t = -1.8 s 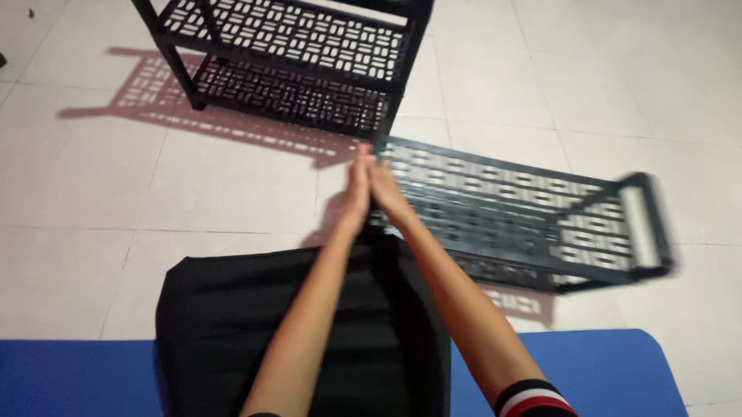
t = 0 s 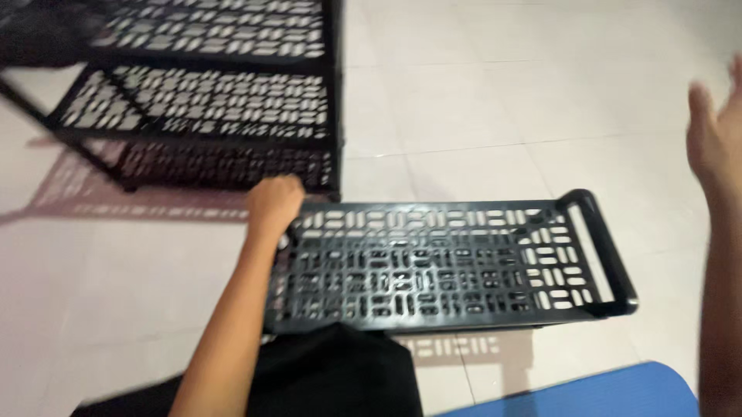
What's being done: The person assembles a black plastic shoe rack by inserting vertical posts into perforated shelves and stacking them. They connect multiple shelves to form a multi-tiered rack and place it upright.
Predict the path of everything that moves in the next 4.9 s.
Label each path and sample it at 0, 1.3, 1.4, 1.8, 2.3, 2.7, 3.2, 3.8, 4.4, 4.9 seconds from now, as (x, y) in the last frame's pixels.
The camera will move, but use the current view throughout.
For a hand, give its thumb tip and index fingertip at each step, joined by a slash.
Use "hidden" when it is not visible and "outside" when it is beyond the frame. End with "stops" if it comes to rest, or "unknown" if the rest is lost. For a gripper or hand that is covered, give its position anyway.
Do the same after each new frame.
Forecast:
two-tier black rack section with handles: (441, 266) (447, 218) (441, 210) (431, 191) (429, 197) (431, 196) (429, 185) (370, 131) (128, 136) outside
left hand: (294, 186)/(289, 194) (262, 214)/(281, 211) (276, 218)/(294, 214) (310, 247)/(284, 221) (304, 256)/(282, 232) (303, 255)/(285, 233) (294, 250)/(278, 236) (271, 220)/(277, 208) (171, 244)/(176, 232) outside

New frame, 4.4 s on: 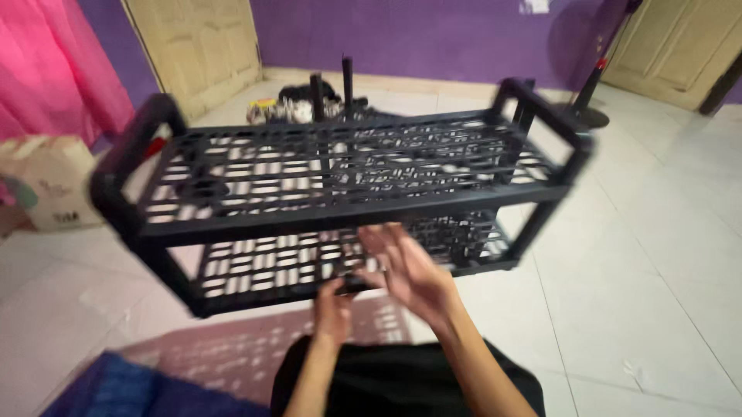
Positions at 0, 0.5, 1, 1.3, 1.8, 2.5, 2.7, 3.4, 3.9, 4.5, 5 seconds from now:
two-tier black rack section with handles: (348, 203) (241, 189) (196, 194) (229, 152) (349, 54) (349, 73) (343, 73) (359, 89) (355, 88) (387, 97) (383, 97)
three-tier black rack section with posts: (423, 191) (423, 191) (422, 211) (398, 220) (358, 259) (346, 245) (347, 250) (344, 247) (358, 247) (373, 251) (373, 255)
left hand: (339, 282)/(343, 275) (229, 272)/(239, 252) (183, 292)/(196, 262) (190, 259)/(218, 232) (290, 95)/(304, 92) (328, 112)/(332, 105) (327, 113)/(334, 102) (334, 130)/(337, 128) (340, 131)/(347, 121) (348, 131)/(355, 130) (203, 148)/(193, 130)
right hand: (405, 262)/(384, 232) (452, 235)/(452, 205) (444, 202)/(444, 180) (447, 198)/(435, 180) (455, 255)/(431, 224) (454, 241)/(425, 213) (451, 239)/(423, 213) (518, 192)/(521, 187) (550, 160)/(538, 155) (540, 162)/(548, 155) (567, 161)/(551, 168)

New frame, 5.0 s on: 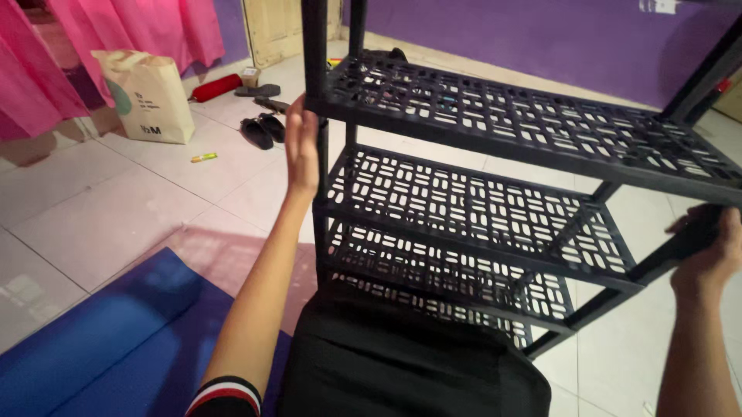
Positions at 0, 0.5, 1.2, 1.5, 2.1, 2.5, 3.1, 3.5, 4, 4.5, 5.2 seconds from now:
two-tier black rack section with handles: (522, 93) (520, 84) (613, 93) (687, 111) (714, 114) (709, 95) (665, 89) (681, 102) (658, 91) (655, 76) outside
three-tier black rack section with posts: (452, 266) (455, 272) (518, 274) (563, 285) (583, 294) (575, 286) (548, 271) (542, 276) (543, 272) (530, 253) (628, 356)
left hand: (308, 114)/(302, 91) (328, 128)/(305, 108) (467, 192)/(463, 140) (556, 232)/(558, 178) (539, 229)/(551, 191) (492, 151)/(482, 147) (585, 250)/(563, 186) (576, 231)/(599, 193) (541, 221)/(544, 189) (417, 183)/(413, 164) (528, 178)/(553, 158)
right hand: (733, 220)/(703, 221) (713, 222)/(687, 240) (644, 219)/(703, 202) (535, 230)/(596, 186) (534, 228)/(609, 208) (520, 237)/(526, 239) (687, 272)/outside (571, 261)/(642, 227) (536, 246)/(546, 259) (641, 279)/(639, 293) (554, 243)/(610, 200)

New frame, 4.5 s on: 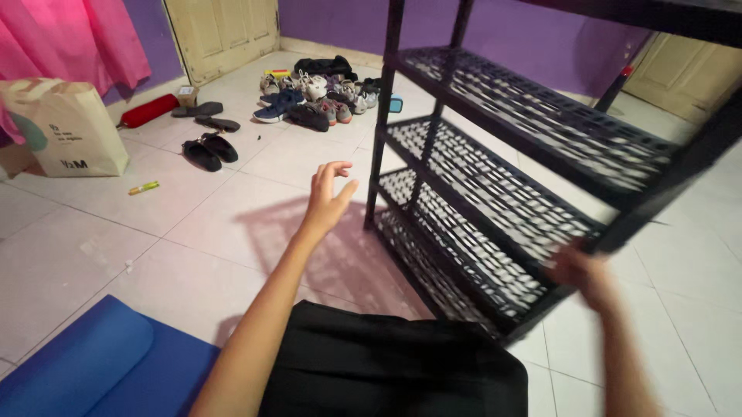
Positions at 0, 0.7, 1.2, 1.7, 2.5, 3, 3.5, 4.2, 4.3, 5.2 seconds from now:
two-tier black rack section with handles: (545, 70) (637, 113) (660, 99) (657, 96) (665, 102) (620, 105) (544, 78) (586, 90) (600, 97) (643, 93)
three-tier black rack section with posts: (470, 237) (558, 312) (571, 328) (570, 319) (574, 303) (558, 292) (496, 234) (513, 275) (515, 281) (540, 289)
left hand: (356, 184)/(349, 166) (445, 163)/(467, 143) (446, 189)/(466, 162) (440, 196)/(471, 176) (468, 169)/(471, 149) (465, 149)/(457, 128) (465, 173)/(457, 159) (510, 198)/(511, 155) (515, 191)/(523, 157) (515, 234)/(543, 212)
right hand: (562, 246)/(563, 258) (476, 219)/(512, 173) (461, 211)/(494, 185) (470, 219)/(494, 197) (476, 211)/(508, 187) (426, 193)/(426, 206) (435, 226)/(439, 223) (525, 232)/(574, 201) (505, 228)/(567, 191) (509, 253)/(586, 238)

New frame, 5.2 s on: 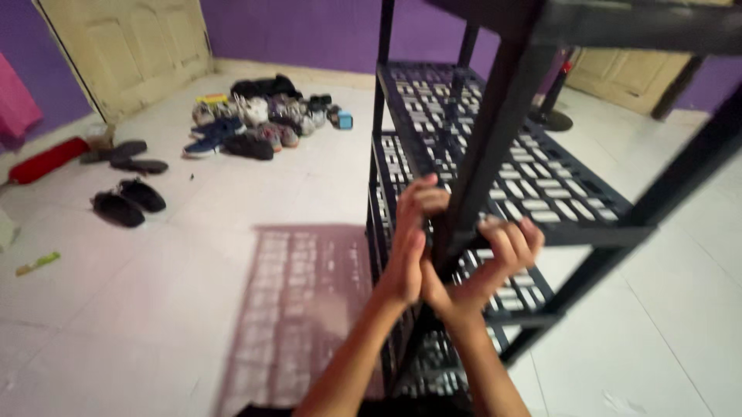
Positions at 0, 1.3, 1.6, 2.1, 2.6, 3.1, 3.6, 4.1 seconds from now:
two-tier black rack section with handles: (504, 81) (487, 101) (480, 111) (487, 119) (497, 105) (472, 84) (538, 90) (557, 85)
three-tier black rack section with posts: (452, 284) (459, 297) (466, 301) (485, 328) (479, 297) (427, 259) (472, 264) (469, 280)
left hand: (421, 233)/(451, 205) (321, 197)/(346, 167) (352, 240)/(377, 194) (344, 282)/(385, 227) (367, 171)/(375, 145) (403, 193)/(408, 174) (483, 235)/(489, 192) (535, 247)/(514, 189)
right hand: (425, 251)/(488, 227) (513, 228)/(528, 207) (368, 266)/(406, 213) (365, 285)/(415, 249) (354, 253)/(362, 269) (491, 237)/(496, 240) (504, 223)/(566, 194) (499, 229)/(542, 212)

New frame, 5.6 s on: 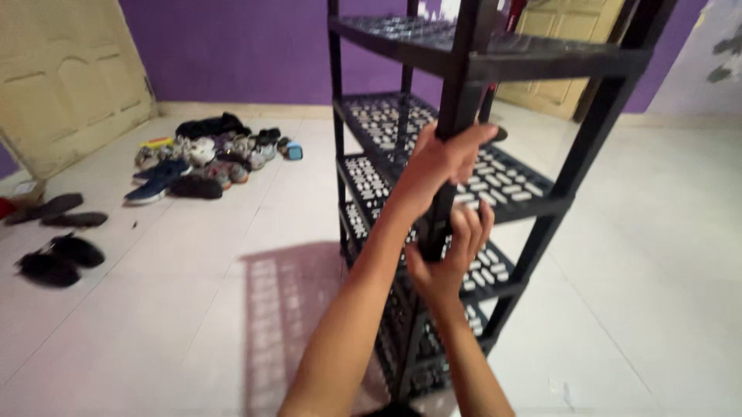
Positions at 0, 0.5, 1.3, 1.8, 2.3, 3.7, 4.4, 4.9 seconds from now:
two-tier black rack section with handles: (458, 98) (442, 92) (333, 91) (328, 96) (344, 97) (331, 115) (348, 127) (332, 110)
three-tier black rack section with posts: (417, 272) (411, 259) (366, 259) (327, 263) (339, 267) (330, 267) (342, 267) (336, 286)
left hand: (492, 129)/(469, 158) (348, 167)/(344, 150) (301, 221)/(293, 178) (286, 225)/(279, 174) (267, 210)/(258, 161) (278, 194)/(267, 163) (179, 143)/(163, 143) (137, 113)/(132, 135)
right hand: (412, 239)/(451, 213) (400, 222)/(404, 241) (336, 248)/(343, 256) (407, 238)/(413, 242) (441, 232)/(443, 247) (462, 216)/(468, 221) (472, 218)/(484, 227) (479, 223)/(488, 232)

